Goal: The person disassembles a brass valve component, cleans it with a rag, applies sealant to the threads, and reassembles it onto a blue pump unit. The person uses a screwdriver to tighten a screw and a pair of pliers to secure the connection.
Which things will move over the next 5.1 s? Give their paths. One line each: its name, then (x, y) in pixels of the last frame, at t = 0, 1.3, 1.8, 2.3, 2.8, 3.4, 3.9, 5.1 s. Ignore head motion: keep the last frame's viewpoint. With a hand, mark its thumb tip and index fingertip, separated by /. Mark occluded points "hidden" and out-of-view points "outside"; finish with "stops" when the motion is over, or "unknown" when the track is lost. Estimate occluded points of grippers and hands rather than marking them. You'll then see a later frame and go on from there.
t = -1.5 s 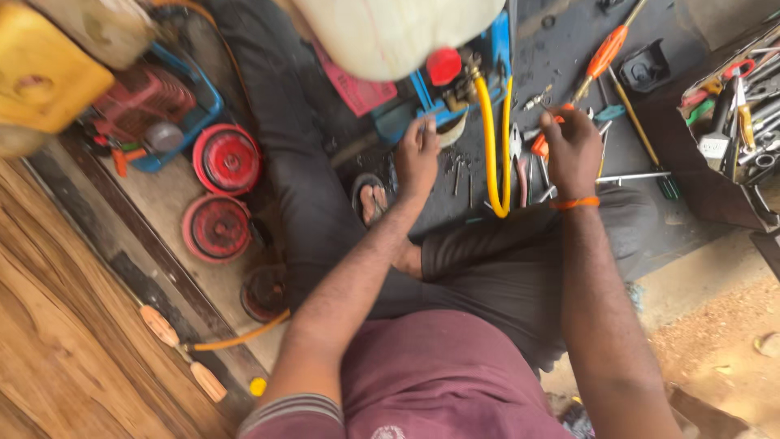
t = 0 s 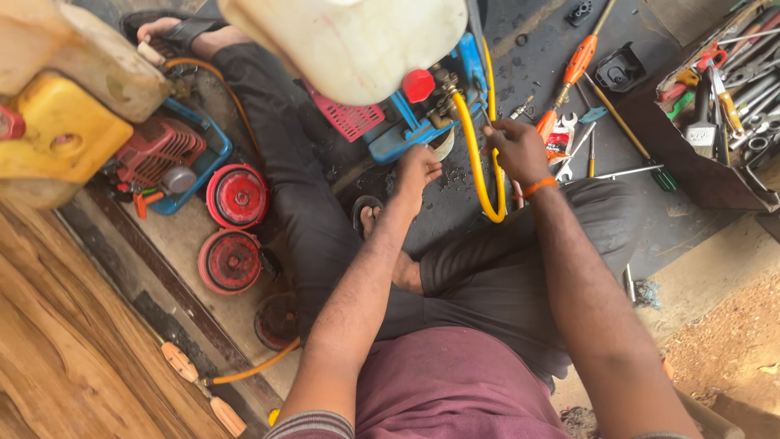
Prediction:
thin metal screwdriver-like tool: (487, 119) (465, 112) (469, 108) (473, 111) hidden hidden hidden hidden
left hand: (425, 141)/(430, 153) (435, 85)/(460, 104) (403, 169)/(418, 185) (394, 200)/(433, 206) (430, 119)/(434, 123) (441, 113)/(438, 118) (450, 105)/(451, 113) (442, 93)/(434, 110)
right hand: (483, 135)/(484, 136) (463, 114)/(466, 116) (474, 122)/(472, 115) (471, 115)/(470, 113) (474, 113)/(477, 113) (468, 110)/(473, 115) (475, 105)/(476, 115) (470, 107)/(469, 113)

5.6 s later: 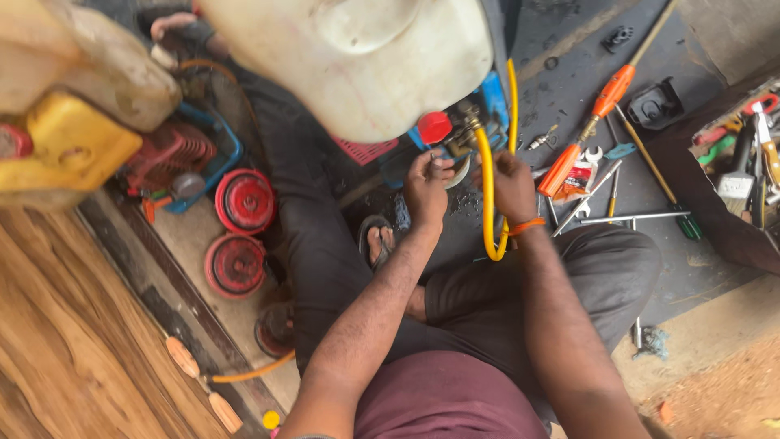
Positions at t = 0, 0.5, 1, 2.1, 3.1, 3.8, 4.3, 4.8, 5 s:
left hand: (442, 157)/(444, 151) (454, 138)/(467, 152) (466, 136)/(471, 146) (463, 137)/(468, 143) (450, 151)/(450, 171) (448, 133)/(435, 127) (446, 132)/(438, 122) (444, 130)/(447, 128) (447, 126)/(451, 126)
right hand: (481, 156)/(478, 162) (474, 172)/(468, 173) (479, 172)/(476, 172) (468, 166)/(460, 164) (460, 161)/(462, 169) (472, 162)/(462, 165) (472, 163)/(466, 163) (468, 146)/(459, 153) (455, 149)/(461, 155)

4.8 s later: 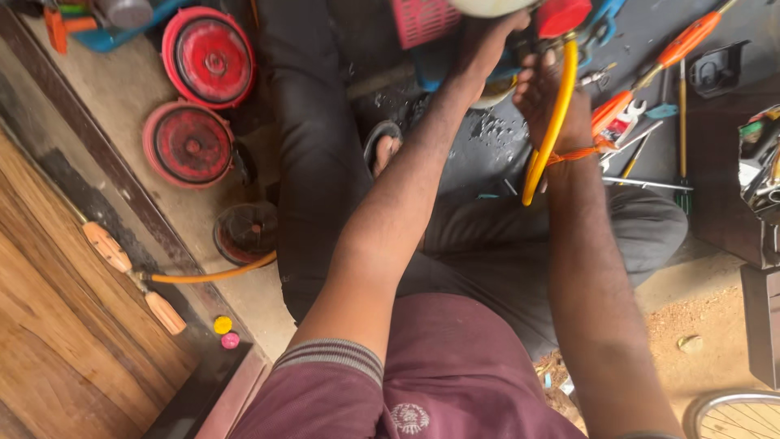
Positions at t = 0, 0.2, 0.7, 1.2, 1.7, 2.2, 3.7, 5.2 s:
left hand: (522, 27)/(522, 24) (523, 23)/(522, 24) (528, 9)/(520, 14) (535, 20)/(531, 5) (532, 19)/outside (524, 14)/outside (520, 25)/(506, 14) (515, 24)/(504, 15)
right hand: (553, 59)/(532, 65) (538, 59)/(534, 69) (546, 53)/(524, 70) (557, 52)/(535, 57) (561, 54)/(536, 72) (582, 56)/(564, 63) (598, 48)/(580, 62) (588, 45)/(583, 50)

